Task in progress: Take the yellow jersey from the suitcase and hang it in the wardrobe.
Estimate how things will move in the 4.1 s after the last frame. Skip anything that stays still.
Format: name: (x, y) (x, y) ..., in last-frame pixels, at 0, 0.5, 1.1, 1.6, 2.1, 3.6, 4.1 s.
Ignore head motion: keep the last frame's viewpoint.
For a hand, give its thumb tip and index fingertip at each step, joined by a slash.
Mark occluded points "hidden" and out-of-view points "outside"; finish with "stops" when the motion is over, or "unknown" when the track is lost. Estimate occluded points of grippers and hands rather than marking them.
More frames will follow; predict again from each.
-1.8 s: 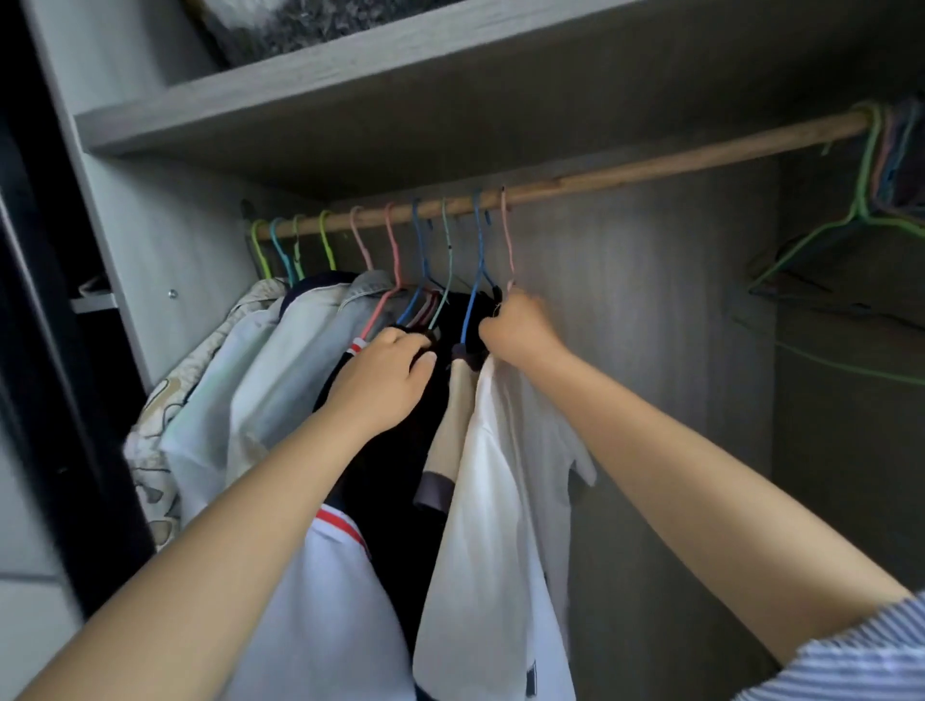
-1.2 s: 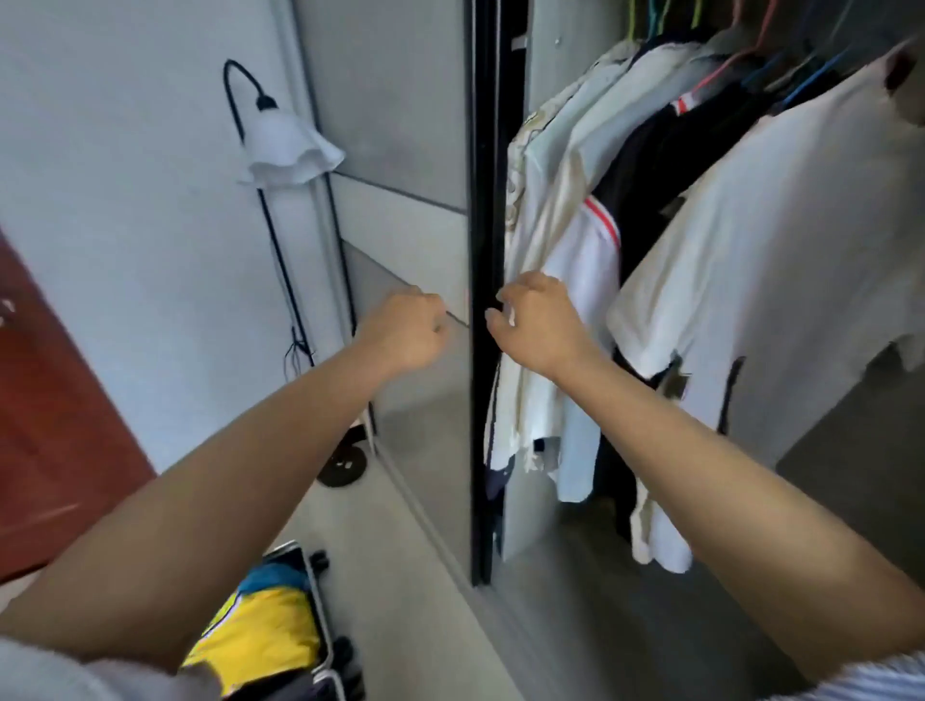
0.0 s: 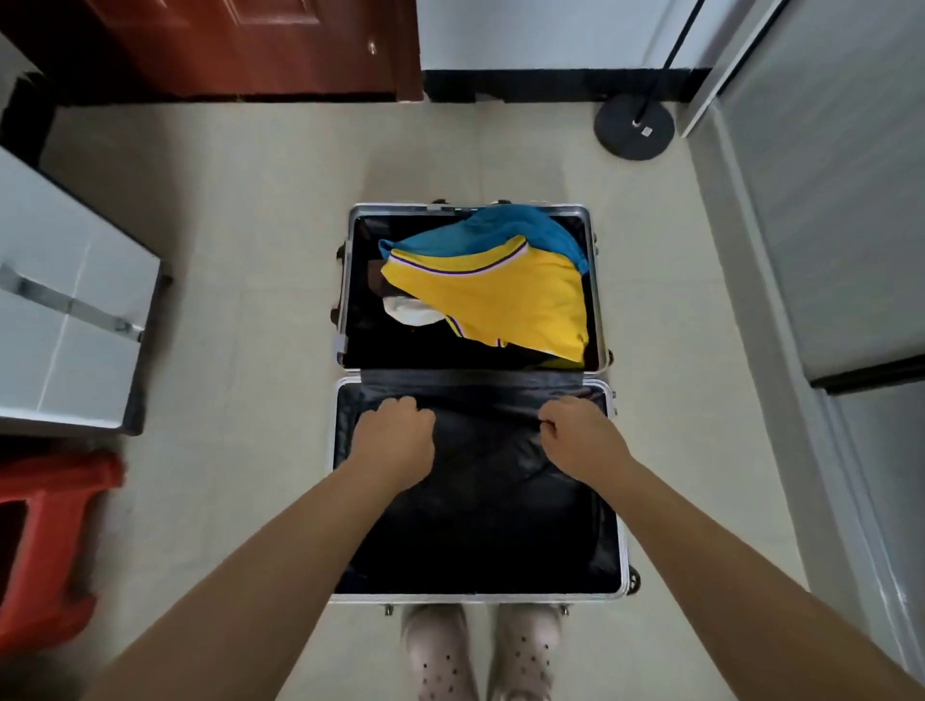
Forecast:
yellow jersey: (499, 296) (499, 296) (487, 313) (505, 372) (500, 375) hidden hidden
left hand: (427, 423)/(416, 419) (460, 381)/(445, 359) (463, 394)/(446, 374) (457, 379)/(445, 367) (452, 387)/(438, 355) unknown
right hand: (544, 420)/(538, 426) (509, 368)/(515, 352) (505, 357)/(501, 342) (501, 419)/(501, 420) (507, 384)/(508, 379) unknown

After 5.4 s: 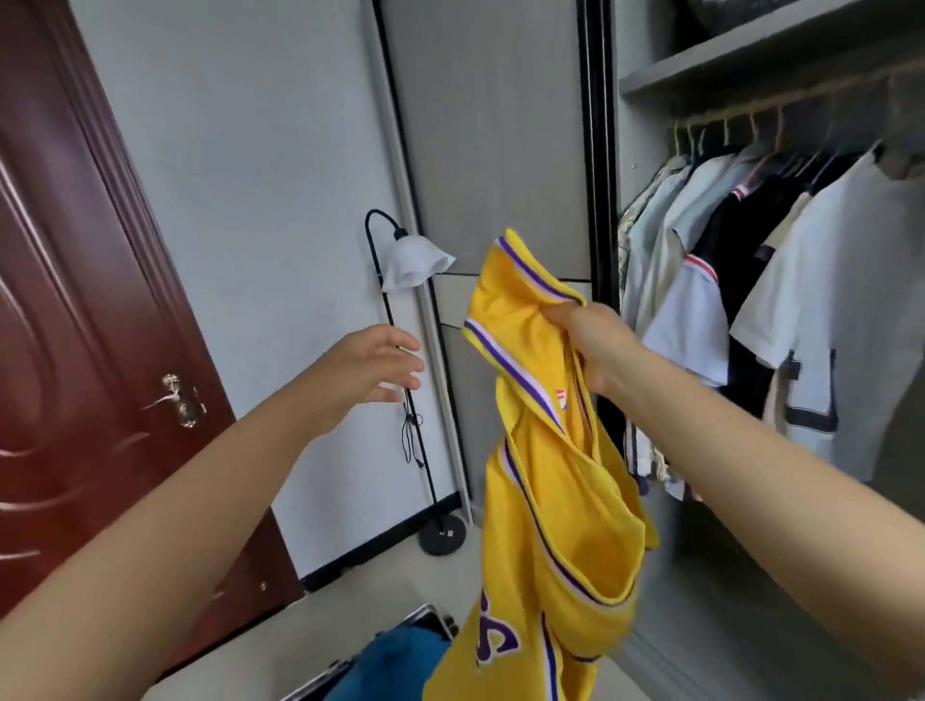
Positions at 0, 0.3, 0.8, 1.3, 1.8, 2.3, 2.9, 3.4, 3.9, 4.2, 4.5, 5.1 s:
yellow jersey: (549, 491) (574, 452) (787, 403) (818, 429) (833, 352) outside (901, 290) (826, 309) (802, 326) (796, 317) (785, 312) (795, 350)
green hanger: outside outside outside outside outside outside outside outside outside outside outside (916, 270)
left hand: (435, 368)/(427, 352) (496, 398)/(493, 393) (671, 406)/(642, 418) (806, 272)/(825, 275) (773, 245)/(793, 242) (894, 195)/(885, 207) (906, 223)/(895, 208) (859, 201)/(858, 210) (788, 202)/(801, 205) (803, 221)/(796, 237) (793, 214)/(791, 231) (793, 242)/(774, 242)
right hand: (535, 316)/(524, 315) (582, 247)/(578, 247) (868, 199)/(872, 202) (890, 399)/(847, 361) (907, 356)/(904, 340) outside outside outside outside outside outside (911, 212)/(919, 223)

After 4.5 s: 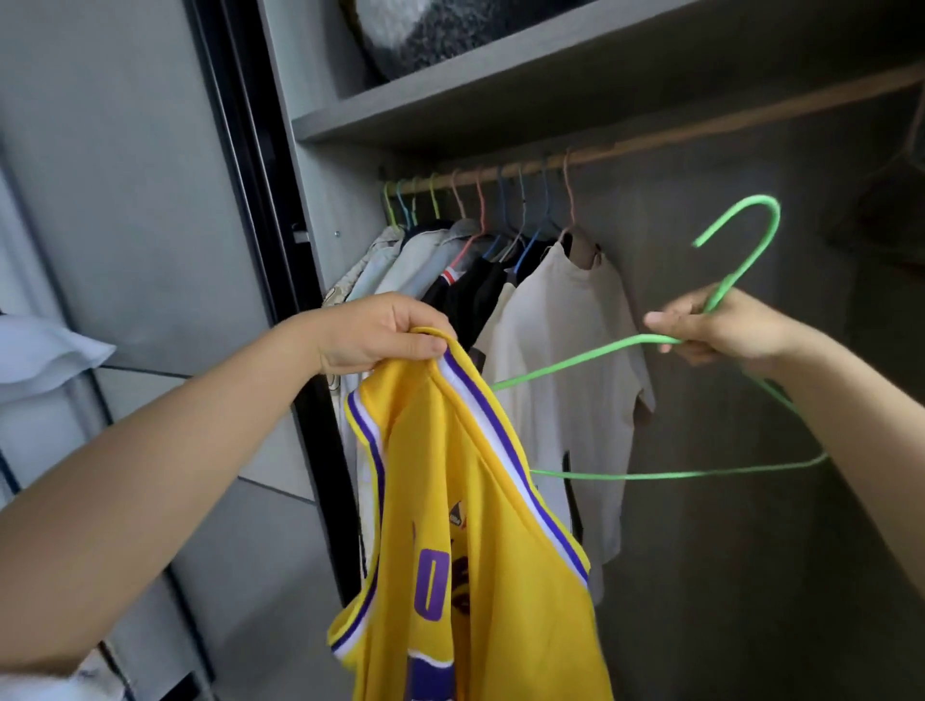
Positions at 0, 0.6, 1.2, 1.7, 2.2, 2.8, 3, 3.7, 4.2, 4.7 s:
yellow jersey: (462, 542) (510, 535) (512, 486) (528, 503) (441, 493) (462, 485) (536, 480) (614, 467) (594, 481) (635, 487)
green hanger: (672, 369) (620, 387) (580, 309) (487, 290) (509, 284) (465, 259) (496, 280) (517, 287) (527, 300) (550, 311)
left hand: (451, 353)/(463, 372) (489, 361)/(467, 362) (483, 291)/(467, 306) (395, 324)/(389, 350) (416, 302)/(400, 333) (383, 294)/(368, 330) (402, 314)/(377, 347) (525, 294)/(496, 296) (509, 291)/(474, 311) (537, 297)/(493, 311)
right hand: (628, 319)/(657, 356) (604, 323)/(614, 341) (539, 474)/(536, 454) (673, 345)/(724, 315) (536, 411)/(529, 363) (542, 451)/(553, 471) (642, 363)/(654, 310) (741, 313)/(746, 326) (689, 373)/(766, 364) (789, 379)/(786, 382)

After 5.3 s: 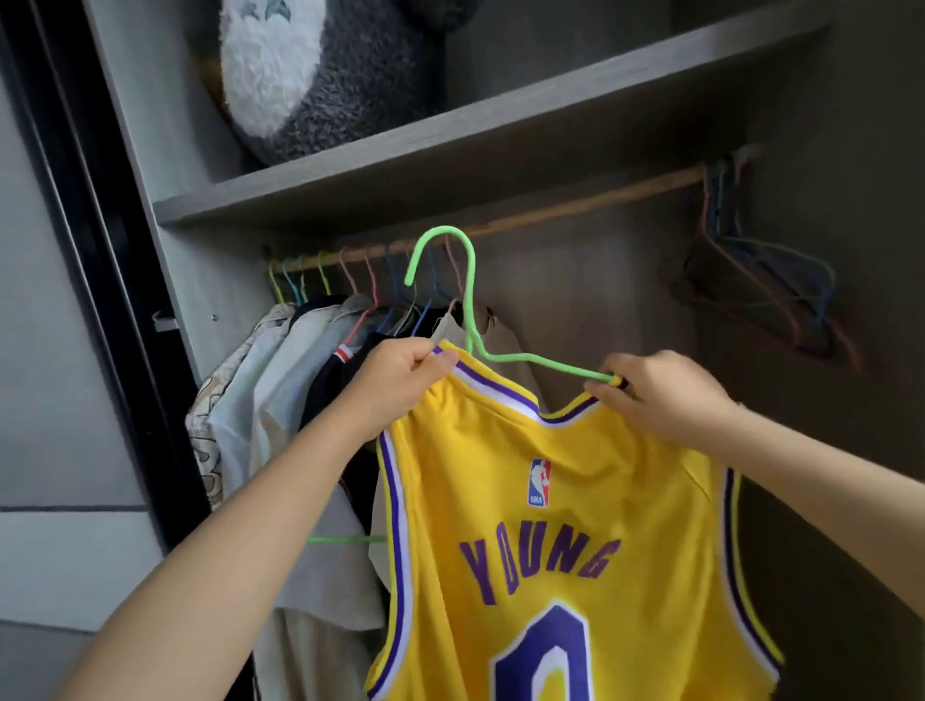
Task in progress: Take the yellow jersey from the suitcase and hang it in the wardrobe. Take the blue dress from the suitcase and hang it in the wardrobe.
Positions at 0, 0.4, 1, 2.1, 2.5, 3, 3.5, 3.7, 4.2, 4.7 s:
yellow jersey: (556, 549) (580, 539) (618, 592) (665, 505) (512, 447) (473, 464) (466, 450) (466, 450) hidden hidden
green hanger: (480, 361) (512, 341) (558, 372) (577, 247) (494, 256) (473, 299) (468, 303) (468, 303) hidden hidden
left hand: (451, 347)/(417, 377) (468, 365)/(449, 394) (461, 429)/(418, 454) (404, 393)/(388, 357) (378, 410)/(371, 377) (414, 377)/(404, 363) (339, 428)/(336, 411) (230, 535)/(220, 527) unknown
right hand: (580, 378)/(590, 359) (570, 350)/(608, 370) (706, 436)/(737, 450) (654, 257)/(661, 254) (509, 297)/(507, 302) (468, 329)/(468, 343) (397, 399)/(400, 375) (314, 477)/(314, 451) outside unknown

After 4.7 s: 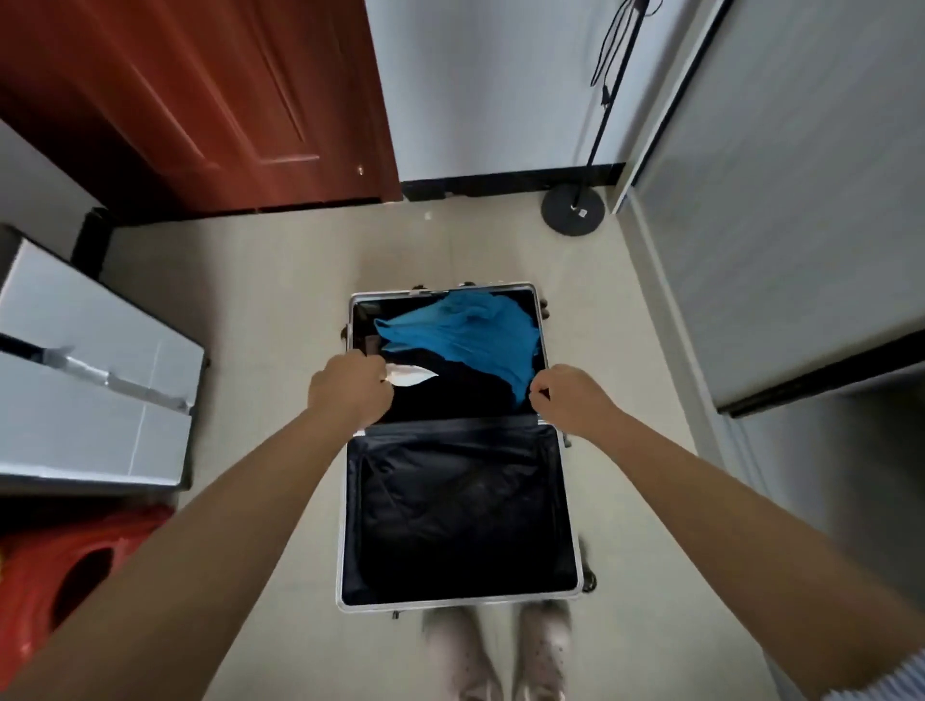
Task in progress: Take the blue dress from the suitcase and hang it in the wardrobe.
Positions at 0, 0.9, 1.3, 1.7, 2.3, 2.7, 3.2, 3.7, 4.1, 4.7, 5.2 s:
blue dress: (470, 332) (470, 332) (468, 334) (467, 367) (474, 412) (476, 416) (492, 423) (497, 449) (483, 455) (540, 410) outside
left hand: (382, 376)/(380, 371) (424, 424)/(416, 409) (430, 421)/(426, 417) (432, 423)/(428, 407) (442, 437)/(445, 430) (422, 454)/(413, 441) (420, 461)/(424, 461) (454, 484)/(448, 486) (410, 461)/(413, 460) (425, 278)/(450, 247) unknown
right hand: (536, 389)/(536, 410) (488, 387)/(487, 377) (495, 372)/(497, 380) (481, 423)/(493, 412) (490, 457)/(491, 451) (441, 409)/(441, 383) (464, 417)/(474, 418) (518, 478)/(518, 474) (530, 480)/(525, 470) (747, 342)/(753, 347) unknown

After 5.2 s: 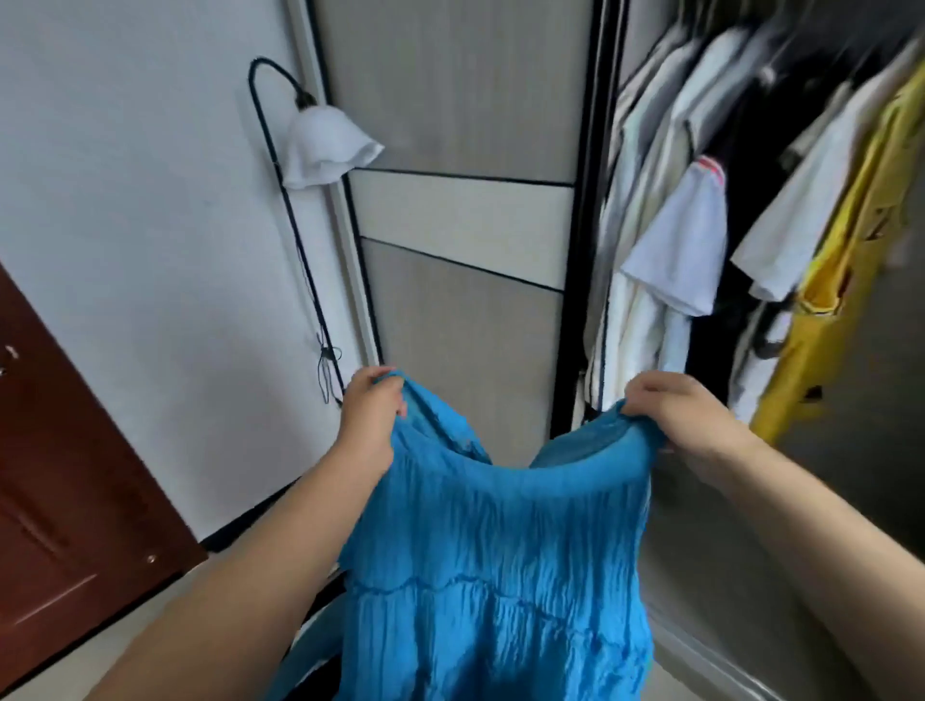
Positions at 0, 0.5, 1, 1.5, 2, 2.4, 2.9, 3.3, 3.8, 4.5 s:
blue dress: (499, 564) (803, 484) outside outside (907, 252) (856, 290) (824, 353) (804, 370) (811, 359) (880, 364)
left hand: (396, 385)/(403, 374) (693, 227)/(703, 220) (892, 195)/outside outside (922, 88)/outside (876, 100)/(886, 97) (821, 160)/(834, 155) (769, 203)/(814, 185) (789, 192)/(836, 172) (865, 190)/(855, 201)
right hand: (618, 407)/(626, 411) outside outside outside outside outside outside outside outside outside

